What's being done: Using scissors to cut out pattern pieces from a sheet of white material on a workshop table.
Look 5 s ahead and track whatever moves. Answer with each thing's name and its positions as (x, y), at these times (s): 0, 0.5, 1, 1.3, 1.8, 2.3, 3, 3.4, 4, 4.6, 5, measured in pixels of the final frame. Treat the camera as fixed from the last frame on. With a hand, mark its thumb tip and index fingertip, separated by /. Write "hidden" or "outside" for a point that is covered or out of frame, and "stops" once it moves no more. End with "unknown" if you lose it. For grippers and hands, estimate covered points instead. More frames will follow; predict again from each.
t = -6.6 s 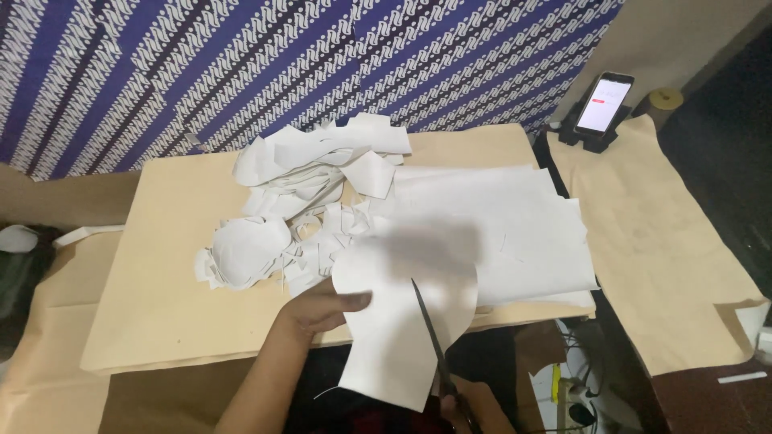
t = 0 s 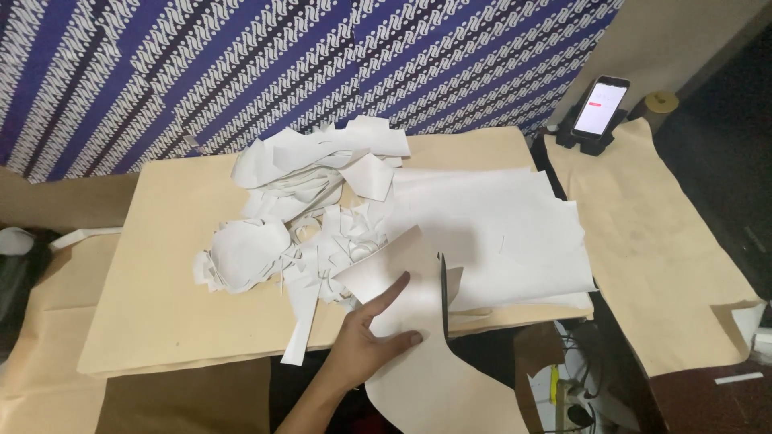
large black scissors: hidden (437, 342) (446, 336) (446, 337) (446, 335) (449, 331) (444, 338) (479, 303) (474, 302) (420, 333) (422, 333)
curved white pattern piece: (422, 344) (387, 331) (384, 312) (383, 315) (381, 313) (388, 327) (383, 327) (367, 339) (381, 285) (354, 262) (358, 263)
left hand: (421, 332)/(409, 276) (396, 302)/(389, 255) (394, 310)/(399, 256) (391, 311)/(397, 258) (390, 312)/(397, 259) (397, 322)/(406, 269) (391, 323)/(401, 272) (377, 324)/(379, 321) (397, 305)/(381, 273) (389, 284)/(354, 252) (394, 287)/(361, 254)

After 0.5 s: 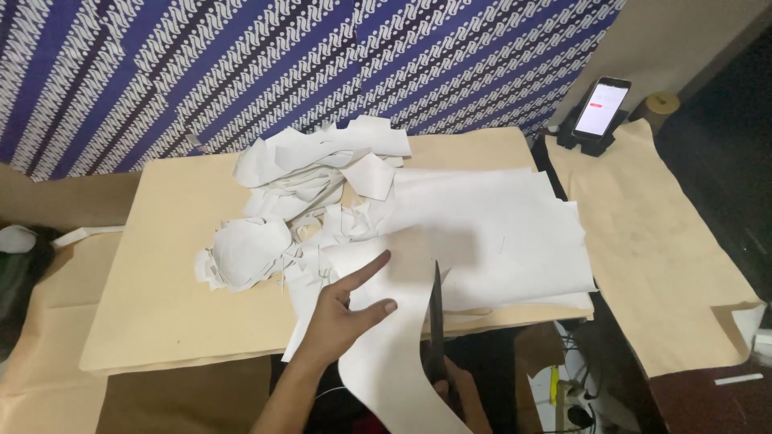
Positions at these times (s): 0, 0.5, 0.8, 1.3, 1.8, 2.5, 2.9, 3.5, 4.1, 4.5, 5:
large black scissors: (437, 344) (446, 338) (446, 338) (446, 336) (449, 332) (444, 339) (478, 304) (473, 303) (420, 334) stops
curved white pattern piece: (386, 332) (383, 313) (382, 316) (381, 314) (388, 327) (382, 328) (366, 339) (381, 285) (355, 263) (358, 264) (364, 263)
left hand: (395, 303)/(389, 256) (393, 311)/(399, 257) (391, 312)/(397, 259) (390, 313)/(397, 260) (397, 323)/(405, 270) (390, 324)/(401, 273) (377, 325)/(379, 322) (397, 306)/(382, 274) (388, 284)/(354, 252) (394, 288)/(361, 255) (395, 288)/(366, 255)
right hand: (434, 369)/(424, 362) (443, 382)/(443, 357) (437, 370)/(440, 379) (440, 379)/(444, 374) (439, 366)/(444, 370) (440, 392)/(439, 398) (422, 328)/(444, 333) (412, 316)/(423, 311) (419, 364)/(405, 336) (419, 362)/(407, 333) (414, 360)/(412, 351)

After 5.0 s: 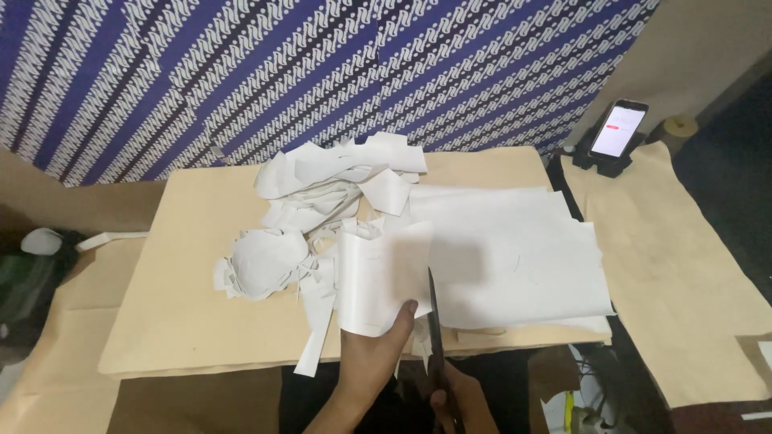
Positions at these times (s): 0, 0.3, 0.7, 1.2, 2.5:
large black scissors: (437, 352) (436, 350) (437, 348) (454, 340) (452, 341)
curved white pattern piece: (382, 277) (377, 274) (381, 273) (405, 300) (405, 300)
left hand: (413, 303)/(384, 270) (415, 301)/(386, 266) (414, 301)/(393, 272) (432, 327)/(410, 295) (431, 334)/(417, 314)
right hand: (427, 377)/(425, 368) (429, 379)/(421, 376) (423, 378)/(421, 376) (447, 368)/(439, 355) (434, 363)/(437, 369)

